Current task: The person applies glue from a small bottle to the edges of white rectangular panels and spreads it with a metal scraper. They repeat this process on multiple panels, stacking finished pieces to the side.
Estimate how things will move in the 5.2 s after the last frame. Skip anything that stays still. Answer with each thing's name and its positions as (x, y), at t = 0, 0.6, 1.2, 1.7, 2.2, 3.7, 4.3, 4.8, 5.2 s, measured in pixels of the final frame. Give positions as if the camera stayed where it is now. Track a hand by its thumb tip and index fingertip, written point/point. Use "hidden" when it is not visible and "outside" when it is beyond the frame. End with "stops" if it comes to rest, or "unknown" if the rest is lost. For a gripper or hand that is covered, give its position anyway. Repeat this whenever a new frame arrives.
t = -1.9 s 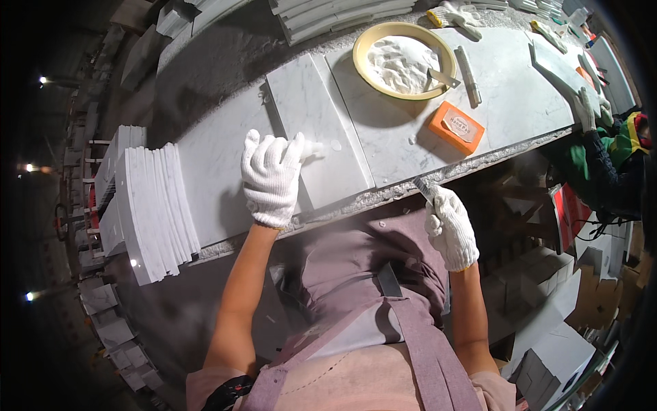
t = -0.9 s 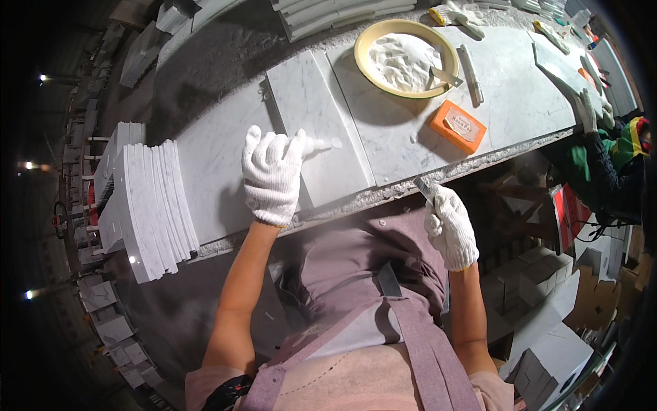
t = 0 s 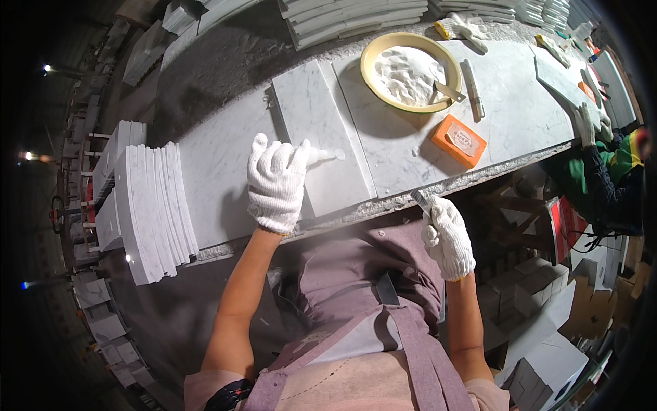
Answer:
small translucent glue bottle with red label: (309, 156) (242, 146) (244, 138) stops
flat metal scraper blade: (422, 201) (432, 200) (434, 197) (434, 201) (433, 203) (418, 194) (367, 202) (366, 210) (367, 214)
left hand: (300, 162)/(307, 145) (263, 140)/(247, 132) (258, 147)/(238, 140) (342, 173)/(325, 142) (341, 146)/(329, 119) (357, 202)/(358, 193) (384, 213)/(354, 231) (378, 227)/(358, 238) (373, 233)/(348, 243)
right hand: (435, 204)/(427, 200) (435, 211)/(428, 190) (431, 222)/(424, 207) (428, 220)/(420, 216) (428, 222)/(422, 217) (423, 215)/(407, 207) (380, 237)/(382, 202) (377, 243)/(380, 206) (381, 246)/(382, 207)

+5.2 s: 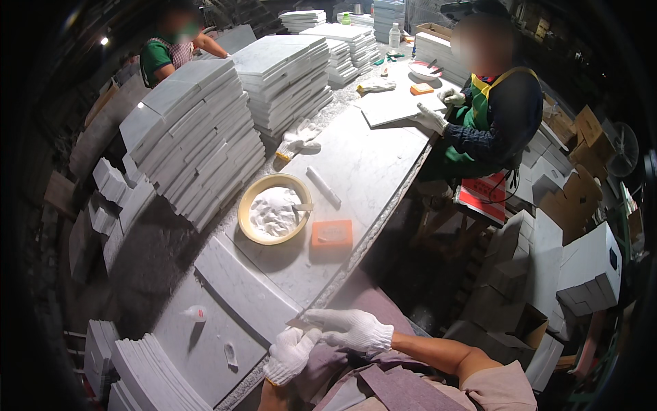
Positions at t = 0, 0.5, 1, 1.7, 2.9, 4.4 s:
flat metal scraper blade: (301, 323) (325, 278) (311, 288) (298, 295) (284, 295) (312, 295)
left hand: (316, 331)/(306, 348) (302, 327)/(310, 333) (322, 322)/(317, 310) (316, 307)/(317, 309) (289, 314)/(288, 309) (315, 311)/(317, 310)
right hand: (324, 336)/(308, 312) (337, 301)/(332, 282) (330, 308)/(323, 290) (334, 317)/(324, 298) (323, 294)/(319, 293) (312, 203)/(314, 200)

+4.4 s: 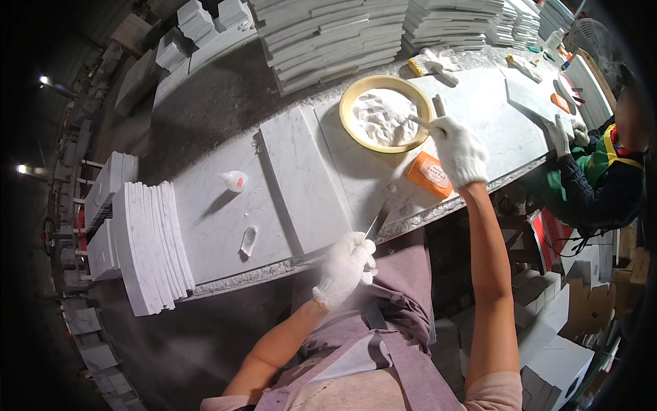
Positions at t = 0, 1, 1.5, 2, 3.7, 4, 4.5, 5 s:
flat metal scraper blade: (421, 122) (376, 219) (380, 217) (388, 223) (435, 269) (436, 265) (456, 254) (460, 248)
left hand: (370, 243)/(369, 241) (374, 235)/(375, 237) (373, 234)/(373, 237) (369, 231)/(367, 233) (362, 276)/(361, 284) (376, 281)/(373, 281) (376, 273)/(376, 272) (377, 271)/(375, 264)
right hand: (433, 132)/(434, 130) (397, 237)/(387, 218) (396, 231)/(389, 219) (390, 243)/(386, 213) (430, 285)/(430, 279) (427, 281)/(426, 274) (450, 267)/(445, 262) (455, 262)/(449, 256)

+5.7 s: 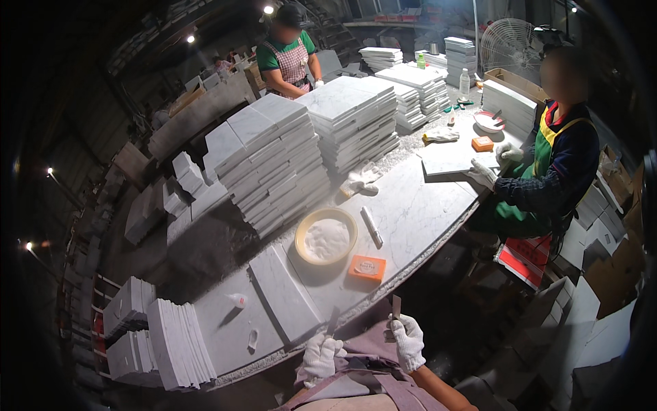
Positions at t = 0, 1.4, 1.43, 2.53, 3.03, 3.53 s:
flat metal scraper blade: (333, 322) (338, 304) (338, 304) (334, 305) (339, 314) (305, 256)
flat metal scraper blade: (396, 307) (356, 294) (354, 295) (357, 297) (352, 304) (352, 294)
left hand: (329, 338)/(333, 335) (324, 317)/(326, 310) (324, 317)/(326, 310) (325, 315)/(323, 307) (324, 312)/(326, 312) (294, 262)/(296, 261)
right hand: (395, 321)/(393, 317) (364, 308)/(364, 293) (363, 307)/(363, 294) (365, 307)/(365, 295) (357, 316)/(358, 302) (357, 309)/(361, 295)

